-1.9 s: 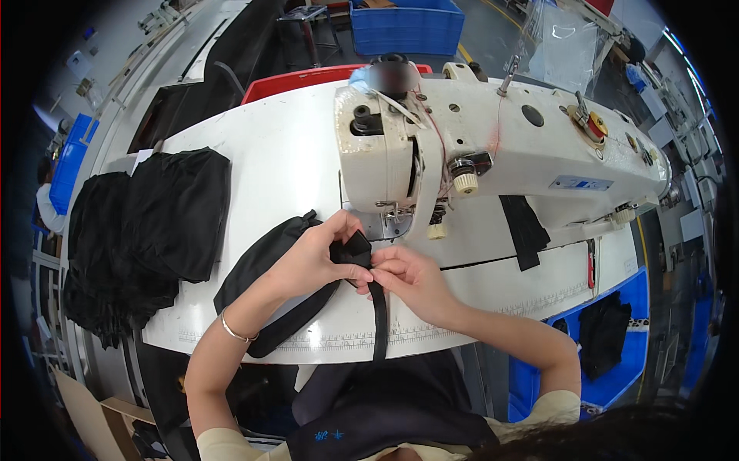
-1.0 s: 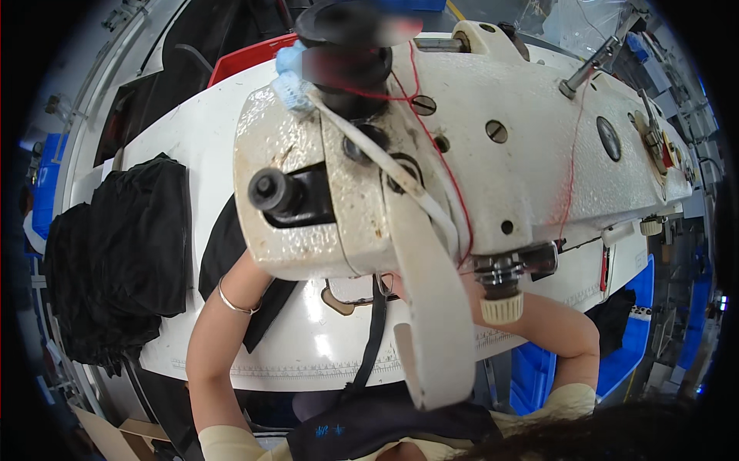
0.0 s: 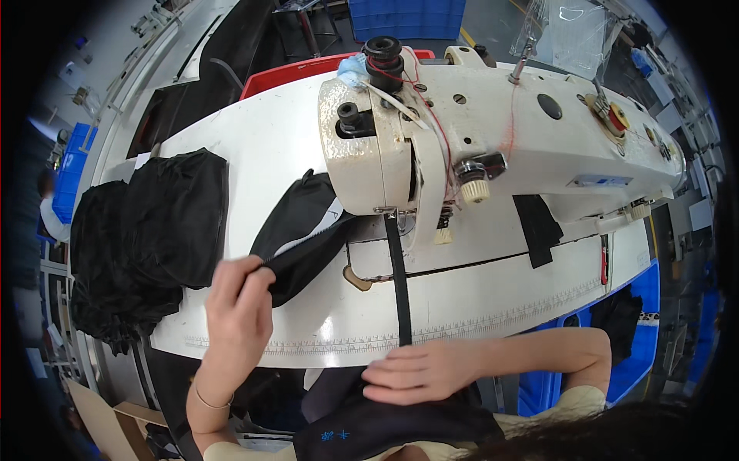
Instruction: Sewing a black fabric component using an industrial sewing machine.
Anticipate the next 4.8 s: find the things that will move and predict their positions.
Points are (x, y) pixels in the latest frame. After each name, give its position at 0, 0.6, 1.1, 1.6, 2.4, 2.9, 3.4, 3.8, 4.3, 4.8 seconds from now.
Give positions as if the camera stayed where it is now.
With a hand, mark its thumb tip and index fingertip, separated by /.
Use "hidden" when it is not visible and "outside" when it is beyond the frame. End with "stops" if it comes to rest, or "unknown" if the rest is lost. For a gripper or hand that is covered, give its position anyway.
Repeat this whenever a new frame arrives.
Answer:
black fabric cap piece: (300, 234) (258, 230) (279, 220) (274, 244) (252, 284) (260, 284) (269, 283) (275, 283) (277, 285) (266, 272)
black fabric strip: (401, 282) (404, 331) (402, 334) (397, 329) (389, 314) (388, 318) (387, 319) (392, 301) (390, 310) (389, 318)
left hand: (256, 292)/(268, 277) (338, 258)/(327, 222) (361, 257)/(368, 229) (360, 265)/(364, 252) (354, 275)/(362, 260) (358, 281)/(357, 275) (359, 279)/(355, 275) (365, 285)/(371, 267) (367, 284)/(378, 265) (372, 278)/(384, 264)
right hand: (405, 382)/(379, 378) (345, 285)/(336, 273) (336, 317)/(332, 285) (408, 317)/(389, 281) (421, 297)/(421, 293) (415, 298)/(413, 291) (413, 297)/(413, 289) (408, 284)/(404, 272) (411, 295)/(397, 279) (404, 279)/(396, 268)

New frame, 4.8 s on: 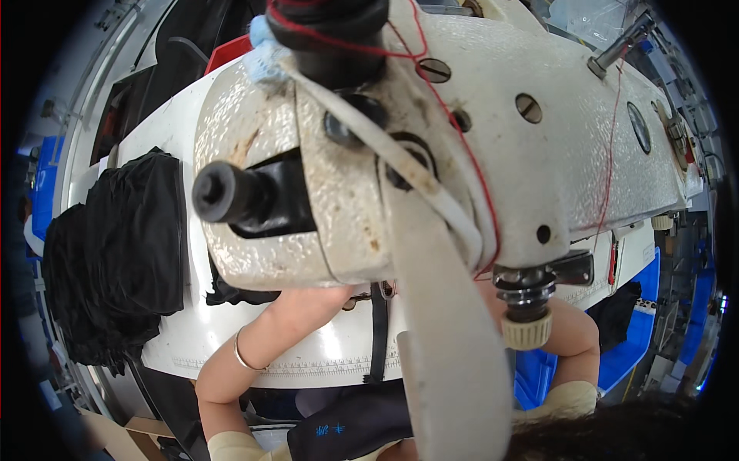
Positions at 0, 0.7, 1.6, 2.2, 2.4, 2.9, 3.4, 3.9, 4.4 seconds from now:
black fabric cap piece: (237, 293) (242, 282) (235, 244) (249, 252) (257, 264) (232, 300) (256, 317) (243, 275) (328, 301)
black fabric strip: (379, 332) (374, 331) (376, 320) (372, 323) (368, 322) hidden hidden hidden (387, 304)
left hand: (357, 285)/(370, 267) (345, 280)/(366, 259) (352, 265)/(366, 241) (347, 277)/(348, 257) (349, 282)/(363, 256) (329, 284)/(338, 262) (364, 312)/(374, 286) (349, 265)/(359, 243) (356, 379)/(366, 369)
right hand: (394, 286)/(384, 274) (408, 292)/(388, 274) (401, 279)/(391, 265) (406, 278)/(391, 265) (400, 284)/(386, 267) (412, 301)/(402, 292) (410, 312)/(398, 299) (414, 289)/(409, 281) (414, 360)/(403, 350)

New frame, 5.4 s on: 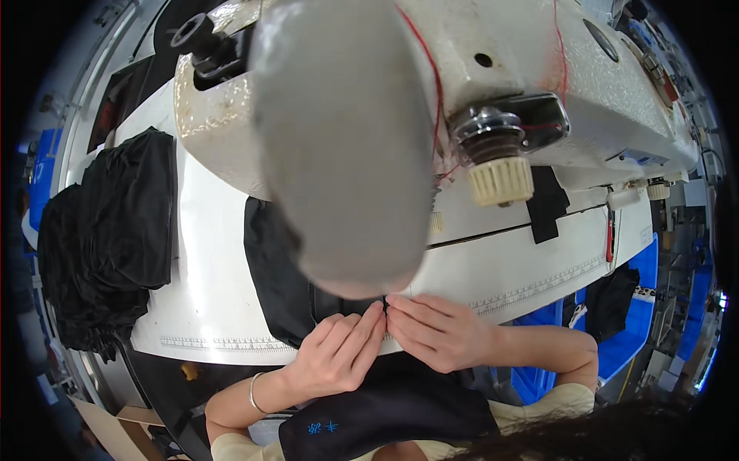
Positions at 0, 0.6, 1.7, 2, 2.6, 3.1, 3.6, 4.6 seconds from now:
left hand: (363, 337)/(376, 314) (349, 307)/(362, 284) (342, 257)/(348, 252) (334, 266)/(344, 250) (347, 269)/(354, 232) (338, 277)/(355, 257) (340, 275)/(353, 250) (332, 245)/(348, 216)
right hand: (413, 336)/(400, 320) (412, 310)/(397, 285) (404, 259)/(392, 244) (406, 257)/(395, 246) (405, 266)/(397, 256) (414, 227)/(411, 223) (406, 250)/(400, 241) (410, 241)/(411, 244)

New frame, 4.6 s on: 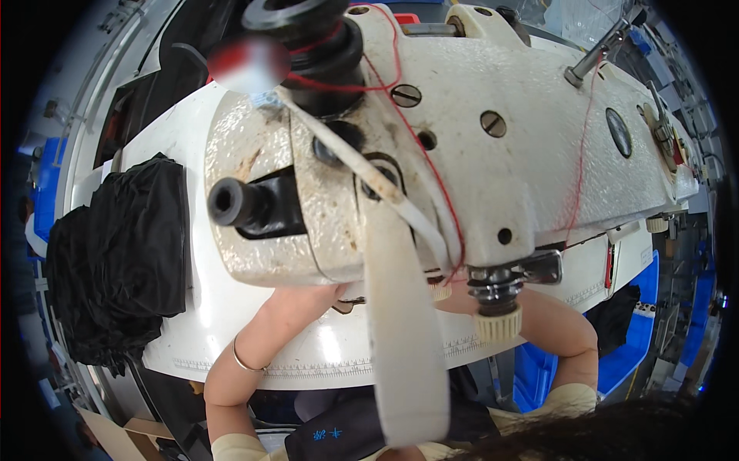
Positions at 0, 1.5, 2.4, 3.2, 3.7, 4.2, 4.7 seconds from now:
black fabric cap piece: (141, 233) (141, 233) (141, 233) (55, 124) (255, 299) (266, 323) (320, 292)
left hand: (342, 277)/(358, 251) (391, 351)/(403, 343) (170, 344)/(174, 327) (159, 250)/(153, 237) (325, 324)/(308, 307) (231, 314)/(230, 302) (331, 207)/(342, 192)
right hand: (417, 273)/(418, 277) (576, 362)/(593, 340) (413, 348)/(399, 331) unknown

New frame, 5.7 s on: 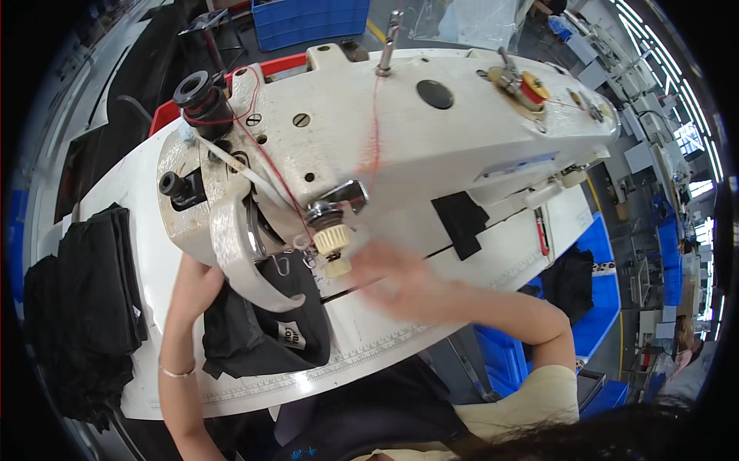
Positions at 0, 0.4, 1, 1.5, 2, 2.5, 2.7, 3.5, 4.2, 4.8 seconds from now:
black fabric cap piece: (266, 323) (253, 307) (253, 307) (253, 307) (253, 307) (253, 307) (253, 307) (253, 307) (253, 307) (226, 278)
black fabric strip: hidden hidden hidden hidden (453, 198) (454, 385) (375, 408) (333, 400) (359, 434) (338, 333)
left hand: (234, 261)/(227, 230) (319, 348)/(321, 320) (383, 227)/(391, 184) (404, 193)/(399, 173) (421, 176)/(416, 160) (434, 398)/(427, 390) (348, 418)/(347, 400) (228, 410)/(227, 404) (351, 444)/(358, 439) (284, 321)/(286, 296)
right hand: (365, 288)/(351, 281) (411, 169)/(410, 164) (411, 166)/(410, 162) (424, 165)/(424, 157) (471, 215)/(474, 194) (468, 395)/(446, 370) (402, 417)/(373, 386) (458, 345)/(440, 345) (375, 439)/(361, 433) (351, 302)/(326, 286)

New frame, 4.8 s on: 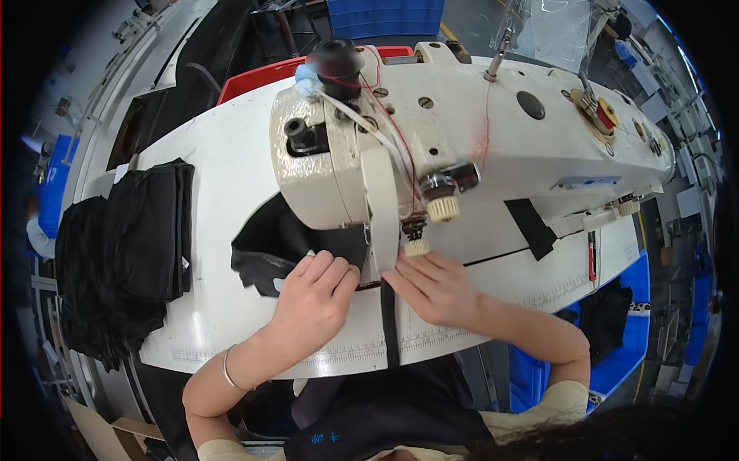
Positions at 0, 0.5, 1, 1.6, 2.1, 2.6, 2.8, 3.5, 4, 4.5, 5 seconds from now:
black fabric cap piece: (291, 244) (259, 286) hidden hidden hidden hidden (261, 290) (240, 259) (255, 242) (262, 250) (268, 294)
left hand: (340, 296)/(348, 272) (354, 281)/(365, 261) (342, 291)/(348, 260) (345, 295)/(360, 275) (338, 287)/(354, 270) (341, 300)/(355, 279) (349, 298)/(363, 277) (346, 272)/(359, 250) (339, 282)/(352, 262) (345, 279)/(353, 258) (349, 310)/(358, 289)
right hand: (407, 289)/(388, 270) (410, 270)/(402, 260) (404, 297)/(401, 293) (398, 304)/(394, 302) (400, 298)/(397, 292) (397, 301)/(396, 292) (395, 300)/(391, 289) (379, 297)/(373, 279) (411, 272)/(406, 264) (393, 286)/(379, 274) (403, 308)/(389, 288)

